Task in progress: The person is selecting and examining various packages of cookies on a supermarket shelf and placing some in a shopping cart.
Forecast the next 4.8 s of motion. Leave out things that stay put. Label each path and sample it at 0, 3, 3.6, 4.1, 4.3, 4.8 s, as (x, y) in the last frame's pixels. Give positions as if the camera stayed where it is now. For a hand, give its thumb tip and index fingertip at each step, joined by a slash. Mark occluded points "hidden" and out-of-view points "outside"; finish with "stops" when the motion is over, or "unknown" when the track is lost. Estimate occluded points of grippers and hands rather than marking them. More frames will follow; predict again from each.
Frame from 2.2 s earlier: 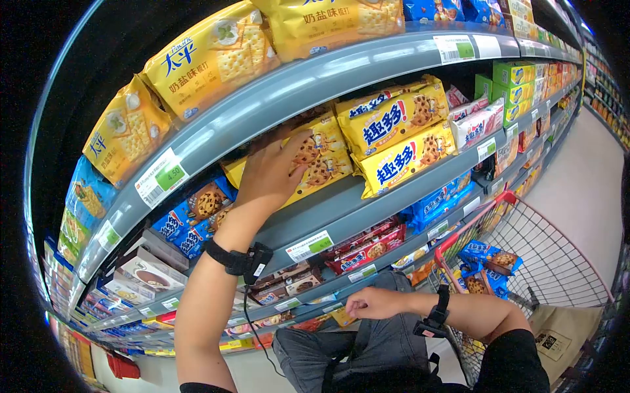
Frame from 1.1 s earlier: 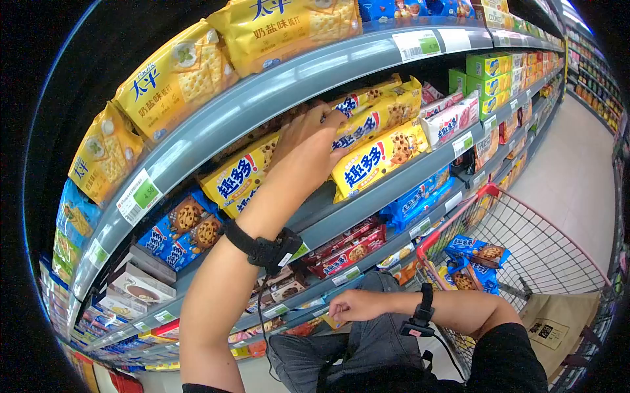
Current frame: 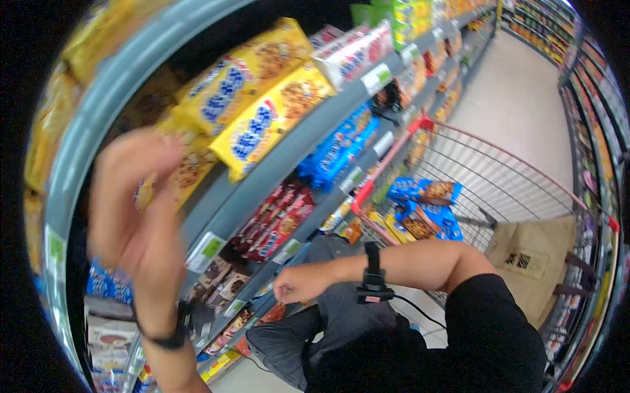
left hand: (168, 177)/(171, 149) outside outside/(150, 377) outside/(148, 359) outside/(150, 350) (127, 370)/(163, 327)

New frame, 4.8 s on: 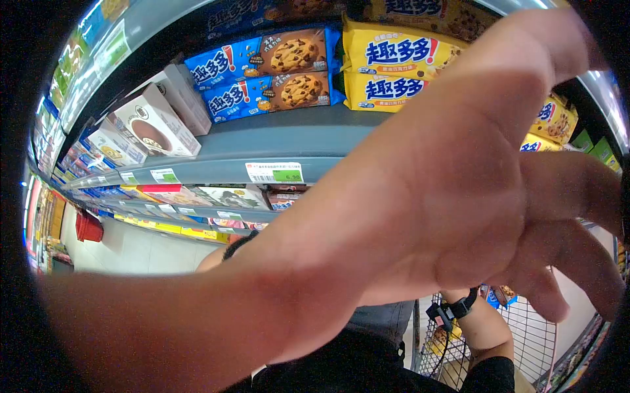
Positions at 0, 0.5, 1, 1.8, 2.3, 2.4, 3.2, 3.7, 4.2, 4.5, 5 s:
blue chocolate chip cookie pack: (500, 293) (500, 293) (500, 293) (499, 278) (501, 276) (502, 276) (408, 286) (333, 270) (342, 260) (342, 257) (346, 261)
left hand: (437, 344)/(541, 282) (446, 365)/(568, 287) (315, 272)/(457, 280) (303, 235)/(323, 243) (298, 239)/(317, 245) (298, 240)/(317, 245) (297, 259)/(336, 252) (291, 269)/(299, 253) (291, 261)/(300, 250) (293, 278)/(296, 247) (290, 276)/(302, 274)
right hand: (383, 277)/(378, 263) (382, 269)/(378, 265) (389, 272)/(384, 267) (517, 287)/(513, 298) (516, 281)/(512, 278) (517, 281)/(513, 277) (466, 290)/(472, 265) (385, 260)/(376, 254) (394, 248)/(384, 243) (413, 244)/(387, 238) (400, 265)/(399, 225)

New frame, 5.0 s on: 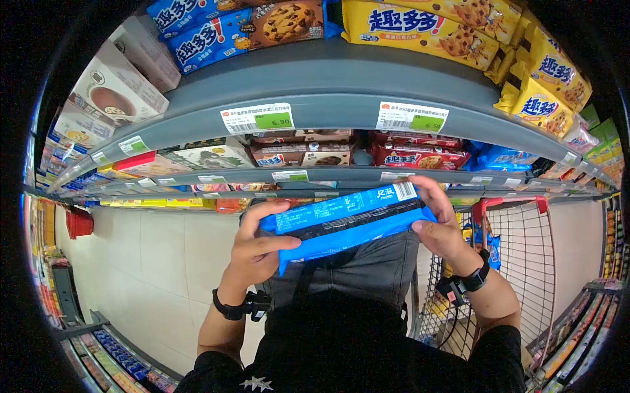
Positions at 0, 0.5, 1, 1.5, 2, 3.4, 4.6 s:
blue chocolate chip cookie pack: (349, 222) (346, 224) (327, 199) (261, 91) (247, 55) stops
blue chocolate chip cookie pack: hidden hidden hidden hidden hidden (489, 259) (350, 216)
left hand: (285, 244)/(299, 242) (287, 243)/(296, 244) (238, 215)/(230, 171) (145, 131)/(149, 115) (166, 108)/(125, 70) (247, 112)/(243, 78) (303, 237)/(309, 205)
right hand: (413, 226)/(410, 178) (409, 229)/(411, 180) (418, 219)/(408, 196) (374, 108)/(379, 96) (328, 41)/(347, 36) (480, 251)/(486, 239) (410, 192)/(400, 184)

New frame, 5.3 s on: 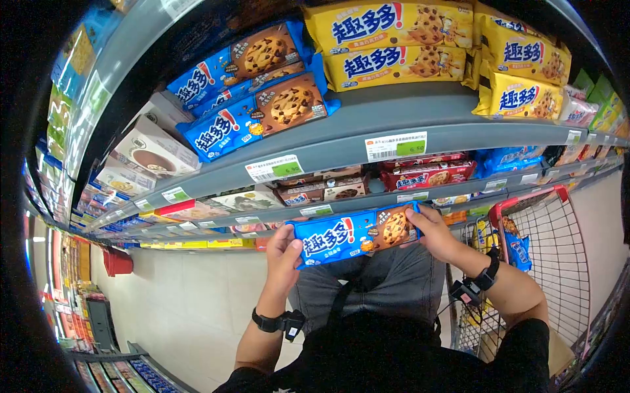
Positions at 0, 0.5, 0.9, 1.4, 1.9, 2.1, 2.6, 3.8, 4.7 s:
blue chocolate chip cookie pack: (354, 234) (355, 234) (357, 228) (353, 232) (344, 250) (339, 252) (337, 254) (244, 106) (227, 80)
left hand: (297, 239)/(299, 221) (296, 234)/(300, 218) (308, 234)/(307, 219) (304, 245)/(299, 221) (287, 242)/(272, 229) (282, 248)/(267, 243) (284, 255)/(267, 258) (174, 153)/(159, 131) (196, 142)/(158, 110)
right hand: (407, 211)/(396, 214) (409, 208)/(396, 212) (409, 209)/(398, 209) (402, 242)/(396, 215) (403, 272)/(396, 272) (401, 274)/(397, 276) (404, 273)/(397, 277) (351, 105)/(367, 84) (312, 111)/(298, 66)

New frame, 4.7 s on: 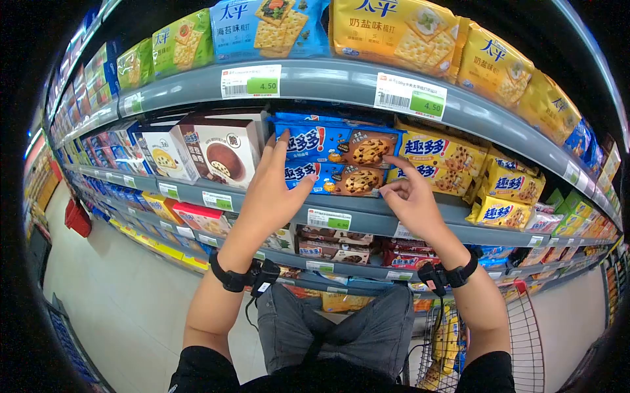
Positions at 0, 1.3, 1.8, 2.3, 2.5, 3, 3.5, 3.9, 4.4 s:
yellow cookie pack: hidden hidden hidden hidden hidden (451, 330) (474, 335) (471, 300) (358, 277)
left hand: (309, 176)/(285, 132) (313, 190)/(317, 156) (327, 209)/(336, 177) (431, 318)/(461, 324) (401, 327)/(495, 291) (252, 308)/(399, 239) (368, 295)/(464, 293) (414, 315)/(431, 294) (345, 284)/(345, 264)
right hand: (386, 193)/(385, 161) (382, 202)/(387, 161) (462, 218)/(465, 188) (492, 320)/(488, 321) (464, 344)/(463, 338) (454, 339)/(456, 328) (483, 333)/(483, 323) (480, 319)/(483, 288) (401, 288)/(392, 270)

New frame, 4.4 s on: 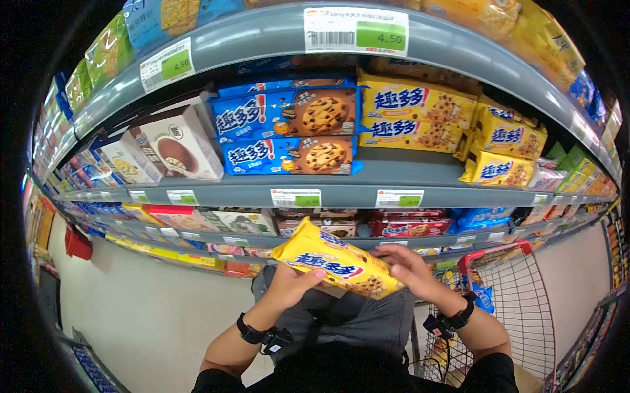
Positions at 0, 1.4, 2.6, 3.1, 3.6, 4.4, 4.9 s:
yellow cookie pack: (338, 260) (376, 278) (368, 284) (373, 258) (370, 260) (380, 269) (405, 284)
left hand: (323, 271)/(322, 246) (361, 305)/(365, 282) (368, 289)/(370, 273) (345, 280)/(343, 249) (336, 277)/(332, 247) (338, 279)/(336, 251) (366, 284)/(368, 263)
right hand: (390, 269)/(378, 247) (398, 256)/(397, 232) (379, 280)/(371, 268) (393, 265)/(387, 248) (392, 276)/(385, 258) (400, 274)/(390, 262) (396, 285)/(375, 271)

